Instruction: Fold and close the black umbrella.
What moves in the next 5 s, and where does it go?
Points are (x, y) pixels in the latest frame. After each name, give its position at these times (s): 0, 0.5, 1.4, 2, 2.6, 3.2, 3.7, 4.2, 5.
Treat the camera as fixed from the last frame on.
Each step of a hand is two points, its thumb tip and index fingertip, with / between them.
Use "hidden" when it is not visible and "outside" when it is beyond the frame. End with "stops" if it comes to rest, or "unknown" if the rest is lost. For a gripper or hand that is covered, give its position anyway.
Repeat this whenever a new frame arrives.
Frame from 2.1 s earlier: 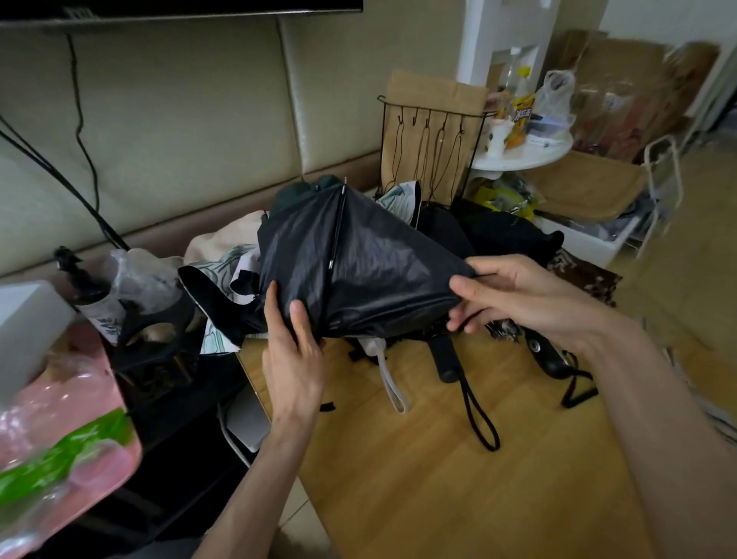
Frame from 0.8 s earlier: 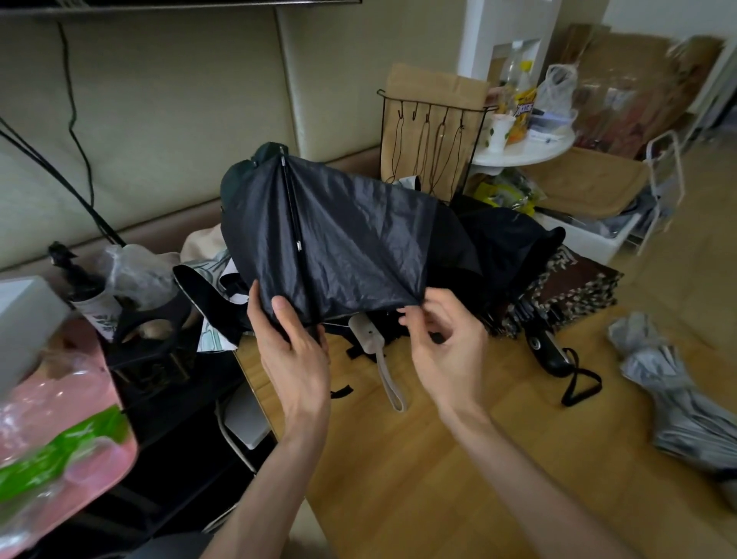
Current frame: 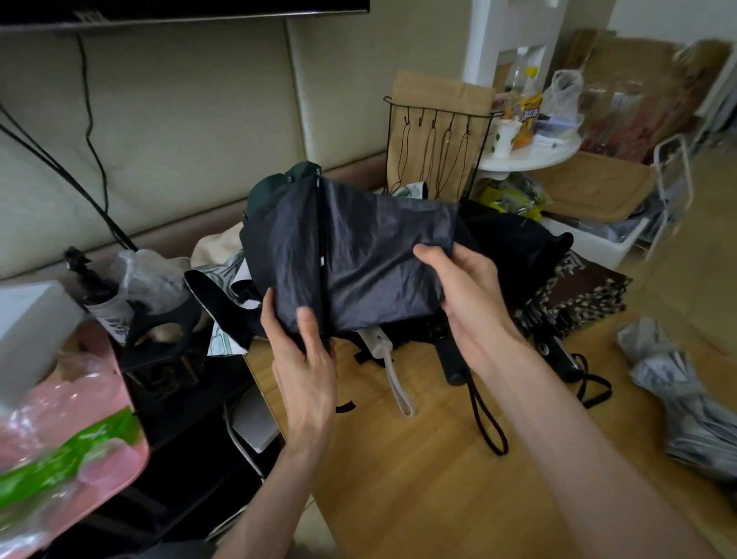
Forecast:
black folding umbrella with green lining: (334, 254) (341, 259) (331, 256) (343, 246) (353, 263) (353, 252) (348, 255) (343, 261) (324, 241)
left hand: (311, 305)/(274, 289) (350, 319)/(307, 293) (303, 318)/(291, 269) (355, 313)/(332, 299) (298, 303)/(299, 291) (299, 280)/(301, 272) (294, 276)/(301, 273) (289, 280)/(281, 264) (290, 279)/(275, 266)
right hand: (417, 251)/(412, 240) (306, 249)/(290, 233) (359, 254)/(395, 257) (332, 254)/(363, 234) (444, 241)/(425, 249) (430, 261)/(402, 263) (412, 296)/(385, 292) (418, 336)/(387, 305) (400, 308)/(427, 301)

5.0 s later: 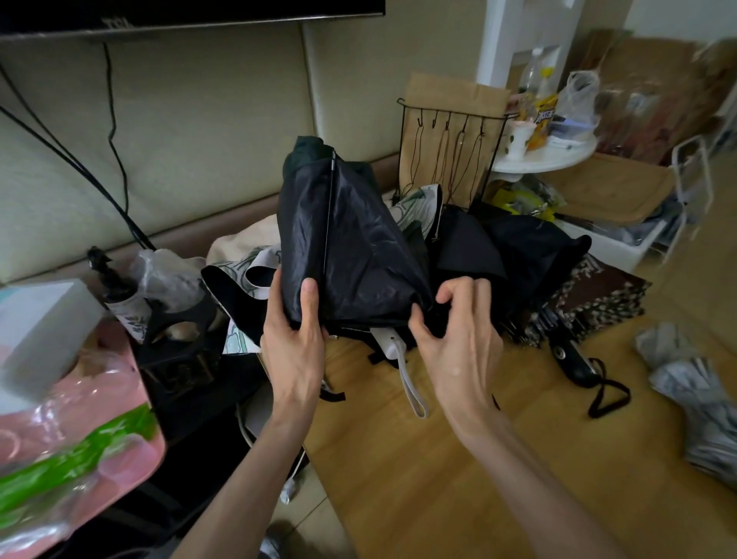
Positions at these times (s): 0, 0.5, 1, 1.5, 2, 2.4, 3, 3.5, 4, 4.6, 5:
black folding umbrella with green lining: (340, 242) (330, 236) (327, 236) (330, 237) (330, 236) (333, 240) (357, 249) (364, 269) (363, 271) (351, 252) (314, 232)
left hand: (306, 279)/(290, 266) (301, 279)/(284, 268) (295, 279)/(282, 271) (290, 274)/(269, 263) (292, 276)/(271, 262) (291, 281)/(265, 265) (394, 336)/(306, 263) (341, 312)/(348, 316) (343, 315)/(338, 272) (364, 310)/(301, 282) (311, 289)/(309, 319)
right hand: (414, 309)/(442, 302) (406, 295)/(418, 303) (390, 304)/(418, 314) (424, 315)/(419, 305) (397, 264)/(391, 273) (406, 254)/(401, 229) (439, 217)/(424, 221) (350, 208)/(345, 202) (348, 255)/(358, 229) (368, 206)/(387, 149) (401, 268)/(409, 223)

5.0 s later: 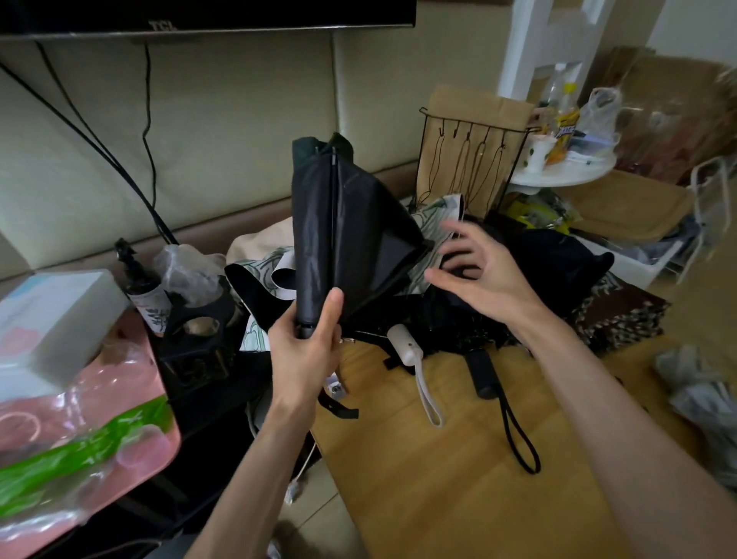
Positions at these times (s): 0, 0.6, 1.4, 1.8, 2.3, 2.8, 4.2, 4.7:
black folding umbrella with green lining: (343, 236) (371, 240) (354, 242) (352, 243) (358, 246) stops
left hand: (337, 292)/(333, 321) (335, 290)/(332, 317) (333, 291)/(327, 307) (328, 290)/(325, 304) stops
right hand: (425, 276)/(433, 231) (460, 238)/(442, 240) (428, 280)/(438, 278) (447, 261)/(433, 262) (441, 282)/(439, 270) (444, 256)/(429, 257) (446, 261)/(439, 258) (443, 271)/(430, 272)

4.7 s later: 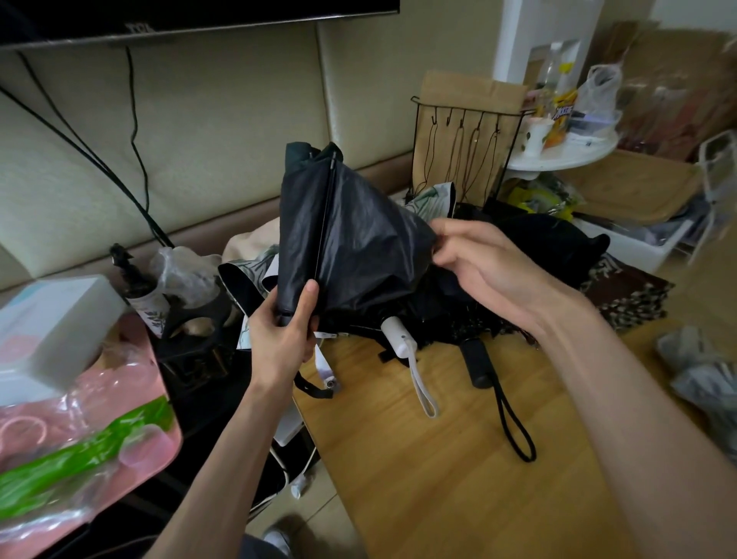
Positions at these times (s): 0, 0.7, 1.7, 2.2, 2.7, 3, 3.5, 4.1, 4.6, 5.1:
left hand: (311, 283)/(311, 297) (300, 282)/(303, 292) (313, 283)/(314, 291) (307, 282)/(308, 287) (317, 283)/(318, 293) (320, 285)/(320, 297) (313, 284)/(314, 294) (312, 279)/(281, 263) (311, 280)/(279, 266) (376, 327)/(296, 260)
right hand: (428, 261)/(414, 262) (444, 241)/(431, 230) (399, 297)/(390, 283) (385, 288)/(386, 287) (403, 290)/(385, 274) (397, 269)/(367, 262) (405, 271)/(399, 281) (415, 258)/(429, 247) (421, 242)/(412, 260) (384, 214)/(375, 204)

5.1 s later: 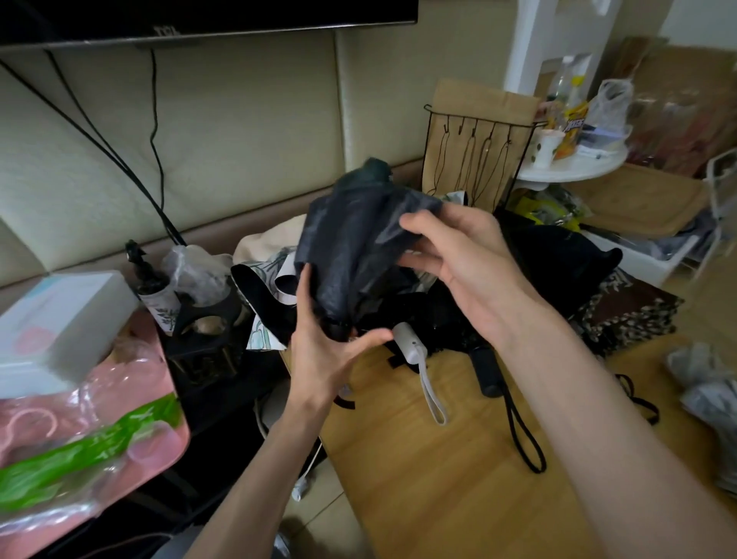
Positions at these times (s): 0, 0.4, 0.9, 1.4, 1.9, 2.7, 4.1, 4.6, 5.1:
black folding umbrella with green lining: (359, 248) (350, 256) (357, 239) (357, 228) (362, 235) (364, 240) (373, 249) (362, 242) (342, 236)
left hand: (392, 332)/(313, 264) (365, 300)/(300, 266) (325, 294)/(314, 262) (324, 286)/(319, 264) (318, 284)/(319, 271) (317, 285)/(302, 257) (337, 284)/(307, 247) (320, 284)/(288, 254) (344, 290)/(278, 251)
right hand: (405, 222)/(396, 212) (368, 232)/(347, 208) (435, 220)/(436, 184) (411, 262)/(409, 257) (459, 254)/(431, 242) (409, 302)/(417, 285) (410, 319)/(392, 276) (434, 261)/(446, 231) (417, 247)/(414, 247)

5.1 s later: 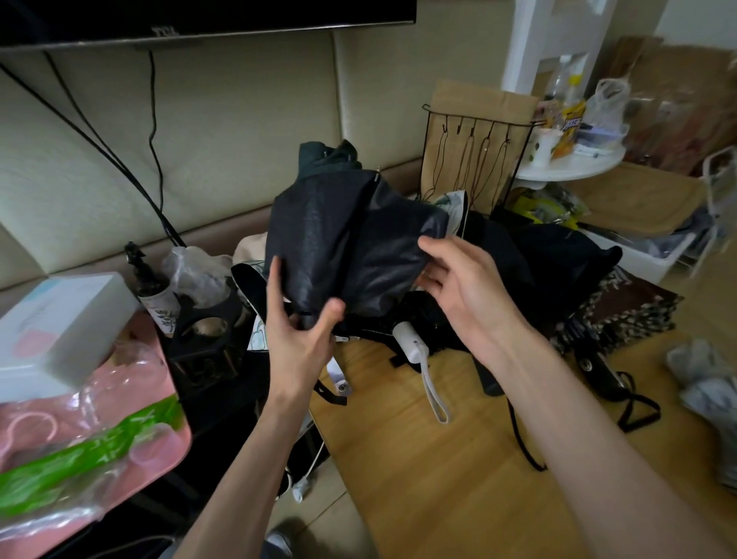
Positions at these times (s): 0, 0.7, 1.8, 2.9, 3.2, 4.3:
black folding umbrella with green lining: (343, 236) (348, 245) (360, 262) (366, 261) (369, 268) (353, 242)
left hand: (346, 291)/(279, 251) (345, 294)/(341, 285) (361, 300)/(345, 274) (369, 311)/(316, 264) (379, 319)/(302, 257) (328, 291)/(311, 245)
right hand: (418, 247)/(416, 247) (330, 271)/(316, 243) (302, 270)/(315, 270) (376, 213)/(371, 192) (355, 208)/(368, 198) (423, 256)/(426, 255)

